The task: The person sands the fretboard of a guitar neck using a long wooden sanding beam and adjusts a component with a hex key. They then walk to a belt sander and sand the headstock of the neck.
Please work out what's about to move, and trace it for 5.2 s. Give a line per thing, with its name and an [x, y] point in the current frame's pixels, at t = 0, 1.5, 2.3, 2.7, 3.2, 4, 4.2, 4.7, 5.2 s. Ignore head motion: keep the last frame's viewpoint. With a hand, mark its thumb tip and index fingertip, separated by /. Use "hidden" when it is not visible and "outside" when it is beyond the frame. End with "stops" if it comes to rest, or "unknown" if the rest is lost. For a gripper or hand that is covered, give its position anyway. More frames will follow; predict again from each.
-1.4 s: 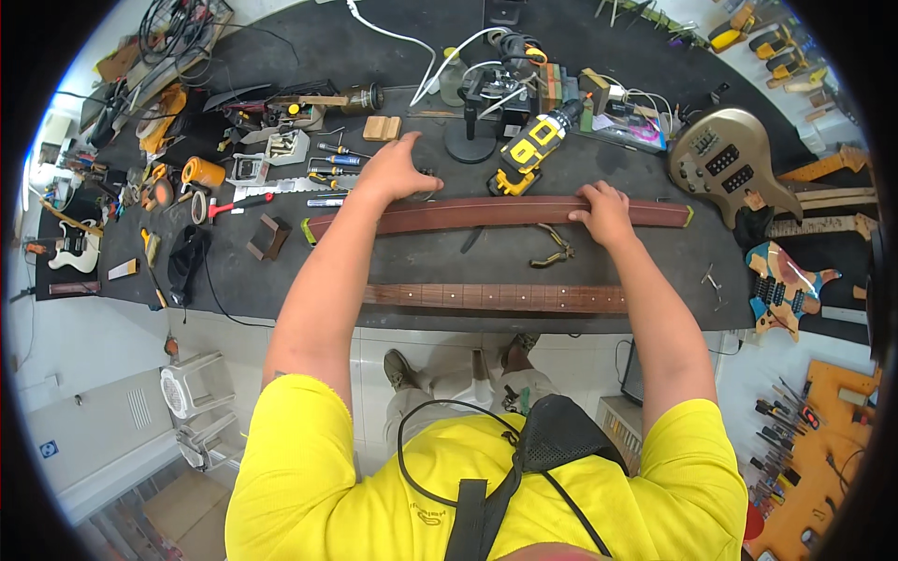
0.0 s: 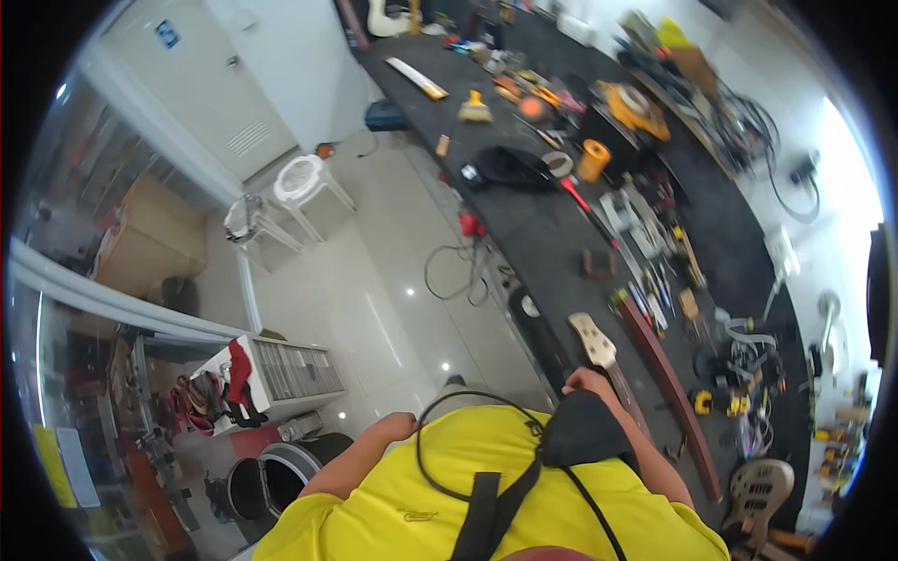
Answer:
short silver metal sanding beam: [351, 24] [351, 24] [336, 13] [301, 4] [341, 83] [457, 275] [550, 320] [630, 411] [634, 416]
left hand: [426, 422]/[412, 426] [253, 190]/[252, 195] [256, 183]/[257, 188] [247, 148]/[249, 148] [310, 100]/[335, 72] [431, 266]/[468, 271] [538, 327]/[576, 339] [628, 425]/[651, 436] [632, 432]/[649, 443]
right hand: [565, 393]/[568, 386] [340, 63]/[344, 61] [333, 21]/[341, 12] [290, 22]/[302, 6] [316, 83]/[338, 76] [369, 385]/[375, 392] [377, 382]/[378, 386] [481, 437]/[479, 441] [646, 494]/[643, 474]

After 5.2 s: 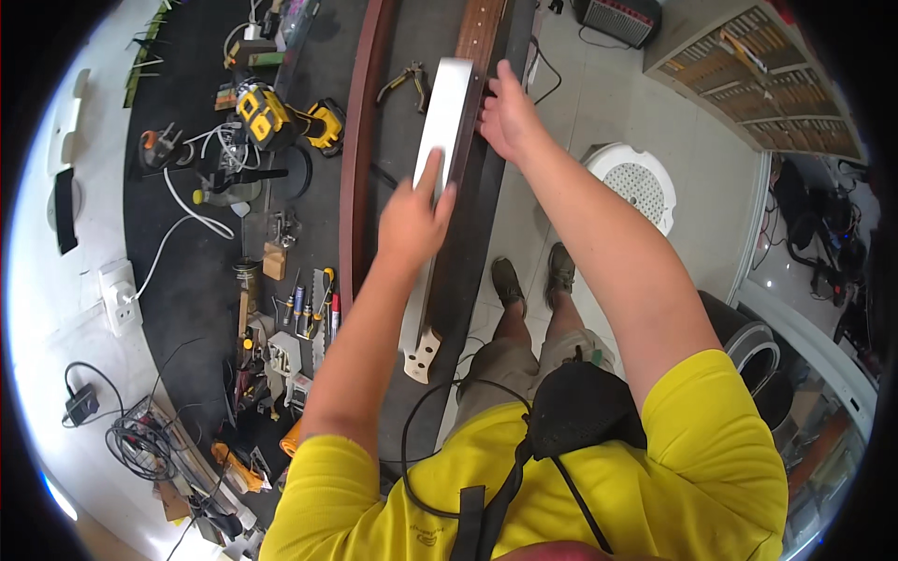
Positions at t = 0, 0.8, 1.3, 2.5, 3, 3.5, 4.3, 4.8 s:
short silver metal sanding beam: [434, 196] [446, 182] [444, 220] [456, 113] [461, 85] [438, 156] [443, 176] [452, 187]
pliers with yellow-black handles: [410, 81] [410, 81] [410, 81] [410, 81] [410, 81] [410, 81] [305, 219] [325, 212]
left hand: [453, 183]/[440, 140] [467, 178]/[454, 132] [457, 215]/[445, 173] [464, 129]/[448, 93] [473, 95]/[454, 58] [452, 179]/[439, 132] [326, 224]/[309, 224] [451, 292]/[446, 243]
right hand: [501, 64]/[477, 80] [528, 57]/[471, 80] [530, 56]/[471, 79] [536, 61]/[463, 79] [536, 62]/[461, 81] [532, 62]/[459, 83] [515, 62]/[484, 87] [439, 116]/[445, 70]

